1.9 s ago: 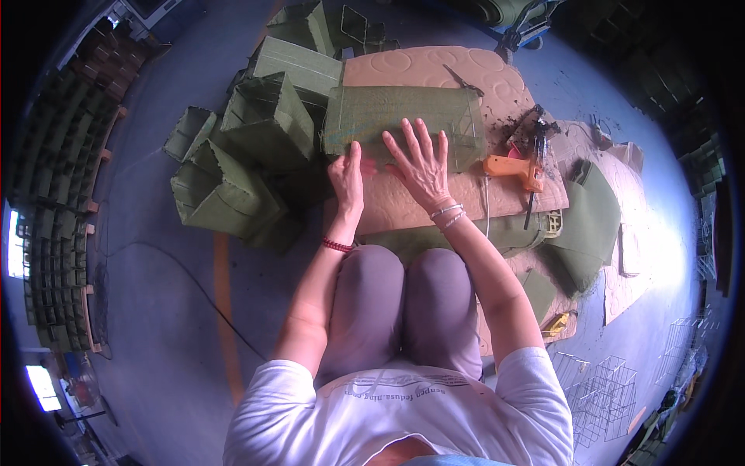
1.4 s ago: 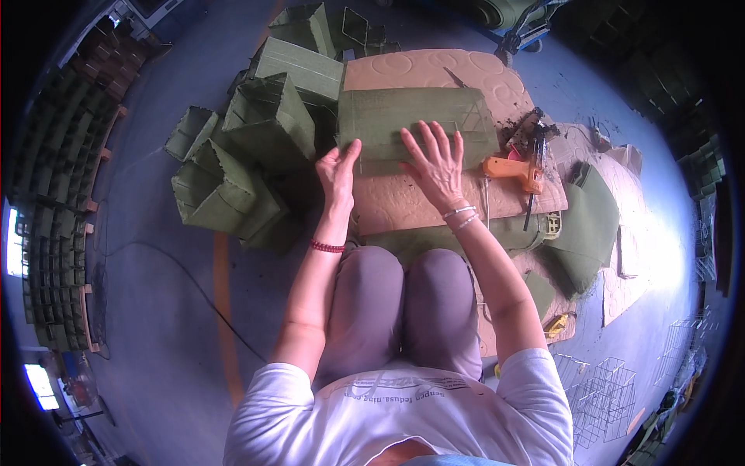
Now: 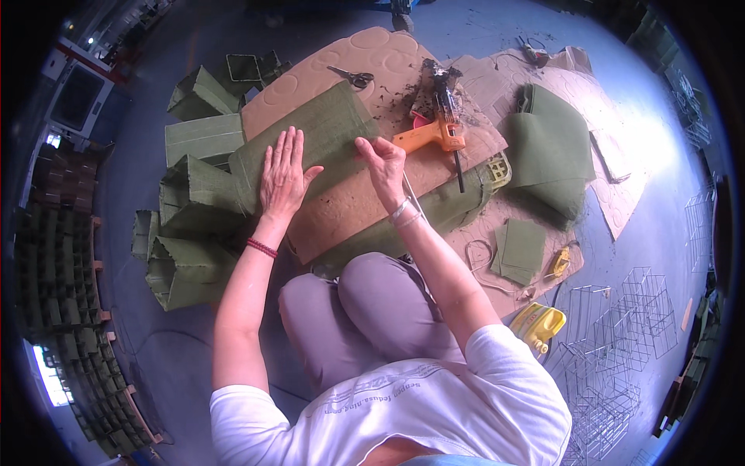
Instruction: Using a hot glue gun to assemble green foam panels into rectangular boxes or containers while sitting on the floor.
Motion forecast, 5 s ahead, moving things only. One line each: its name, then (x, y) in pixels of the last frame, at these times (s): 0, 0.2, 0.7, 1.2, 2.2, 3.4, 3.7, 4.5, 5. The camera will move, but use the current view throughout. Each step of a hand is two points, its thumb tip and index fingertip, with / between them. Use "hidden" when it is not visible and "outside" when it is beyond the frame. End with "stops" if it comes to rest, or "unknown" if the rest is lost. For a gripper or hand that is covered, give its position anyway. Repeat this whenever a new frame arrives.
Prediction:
orange hot glue gun: (445, 128) (445, 128) (445, 128) (445, 128) (445, 128) (483, 157) (442, 182) (384, 198) (385, 196)
left hand: (324, 167)/(300, 130) (322, 168)/(298, 131) (321, 169)/(300, 134) (330, 158)/(310, 121) (339, 166)/(340, 122) (344, 159)/(346, 126) (342, 153)/(346, 124) (313, 137)/(314, 113) (312, 136)/(316, 113)
right hand: (358, 140)/(362, 155) (360, 144)/(361, 156) (360, 142)/(359, 151) (360, 142)/(359, 152) (372, 140)/(371, 143) (461, 158)/(460, 139) (417, 198)/(416, 174) (367, 219)/(363, 208) (368, 217)/(364, 203)

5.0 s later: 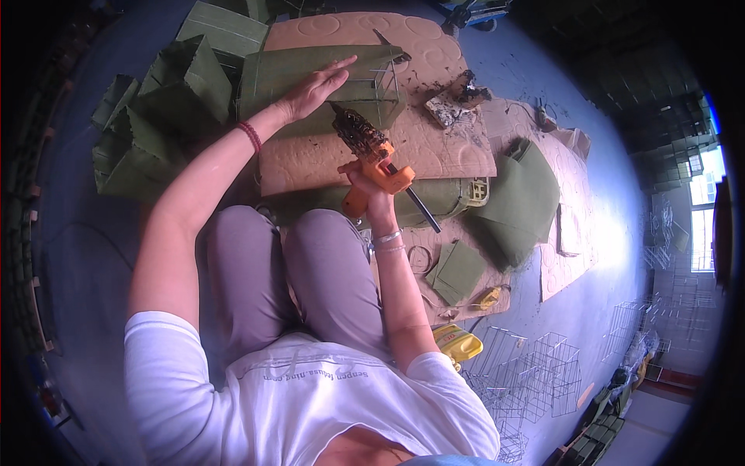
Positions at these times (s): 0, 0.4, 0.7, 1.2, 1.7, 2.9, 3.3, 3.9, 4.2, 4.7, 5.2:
orange hot glue gun: (380, 163) (385, 165) (375, 164) (376, 163) (374, 163) (380, 165) (384, 167) (390, 168) (389, 168) (386, 167) (395, 169)
right hand: (352, 175)/(354, 161) (358, 174)/(361, 159) (347, 176)/(350, 162) (348, 176)/(349, 164) (347, 175)/(348, 166) (349, 175)/(352, 165) (354, 176)/(358, 167) (362, 175)/(365, 165) (359, 176)/(363, 167) (355, 177)/(360, 167) (367, 177)/(368, 167)

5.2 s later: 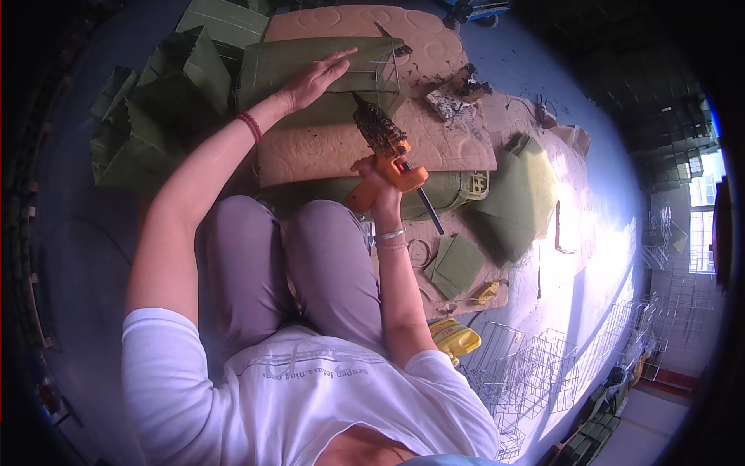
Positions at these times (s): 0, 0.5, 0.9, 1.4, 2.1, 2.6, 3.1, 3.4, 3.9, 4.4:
orange hot glue gun: (395, 161) (401, 162) (405, 163) (412, 165) (419, 167) (425, 170) (429, 172) (414, 167) (400, 163) (412, 168)
right hand: (366, 168)/(367, 159) (371, 168)/(375, 157) (375, 169)/(380, 156) (381, 171)/(388, 157) (390, 169)/(391, 163) (395, 170)/(400, 157) (397, 169)/(406, 157) (383, 170)/(390, 157) (370, 169)/(373, 160) (382, 170)/(384, 160)

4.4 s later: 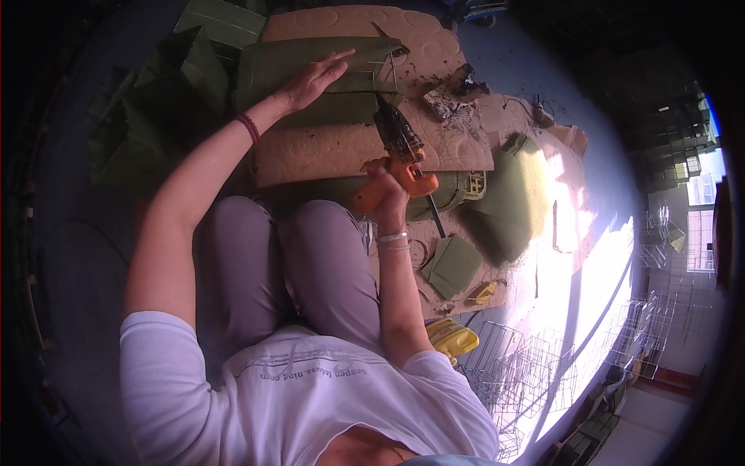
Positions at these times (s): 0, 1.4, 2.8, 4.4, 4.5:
orange hot glue gun: (407, 167) (449, 116) (453, 124) stops
left hand: (344, 66)/(353, 52) (348, 73)/(356, 55) (341, 105)/(348, 92) (336, 105)/(338, 106) (336, 105)/(338, 106)
right hand: (377, 169)/(379, 159) (443, 110)/(423, 114) (403, 100)/(403, 103) (384, 102)/(380, 105) (381, 101)/(377, 104)

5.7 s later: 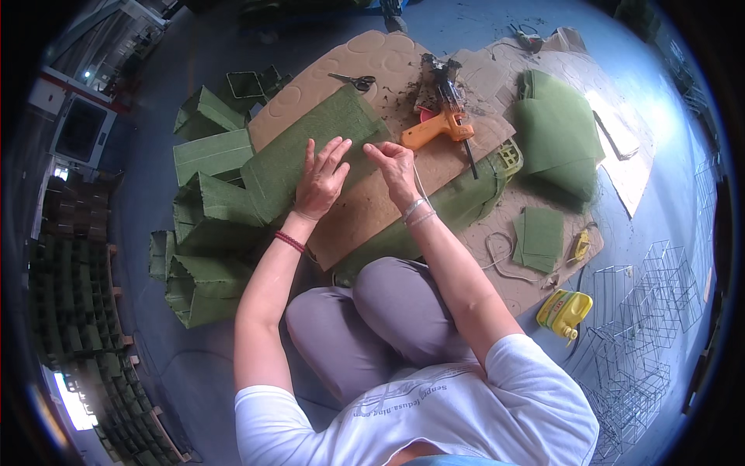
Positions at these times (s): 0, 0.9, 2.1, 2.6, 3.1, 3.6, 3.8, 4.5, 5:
left hand: (343, 171)/(346, 167) (359, 184)/(360, 177) (369, 145)/(369, 157) (383, 141)/(383, 150) (374, 144)/(379, 149) (370, 152)/(374, 161) (370, 152)/(374, 160) (361, 159)/(371, 168) (365, 165)/(372, 168)
right hand: (365, 148)/(368, 155) (370, 143)/(373, 153) (390, 134)/(389, 135) (391, 134)/(390, 137) (363, 155)/(370, 108) (364, 165)/(369, 110) (368, 167)/(370, 111) (359, 180)/(362, 122) unknown

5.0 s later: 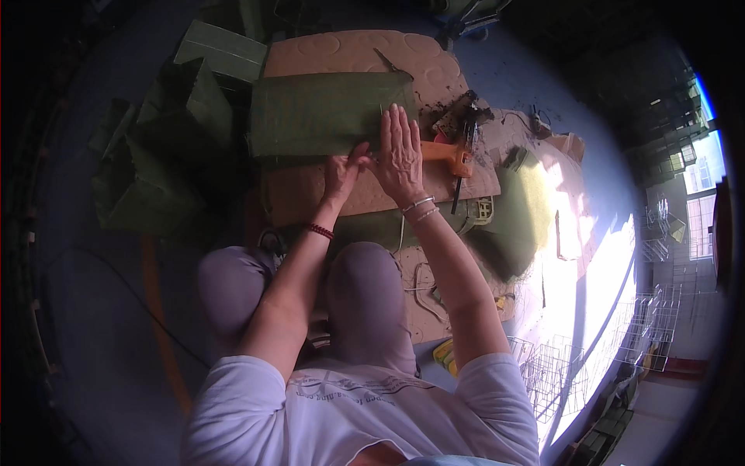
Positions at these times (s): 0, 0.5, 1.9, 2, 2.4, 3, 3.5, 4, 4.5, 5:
green panel wrapped around a wire frame: (332, 119) (334, 115) (338, 119) (332, 118) (332, 117) (328, 114) (335, 116) (350, 118) (329, 118) (326, 117)
orange hot glue gun: (460, 154) (460, 154) (460, 154) (460, 154) (460, 154) (460, 154) (460, 154) (470, 144) (477, 185) (372, 208)
left hand: (366, 147)/(368, 153) (352, 140)/(349, 165) (329, 147)/(327, 138) (343, 121)/(339, 96) (343, 134)/(349, 103) (304, 142)/(299, 101) (280, 146)/(298, 121) (293, 142)/(307, 125) (281, 130)/(287, 119) (285, 114)/(290, 105)

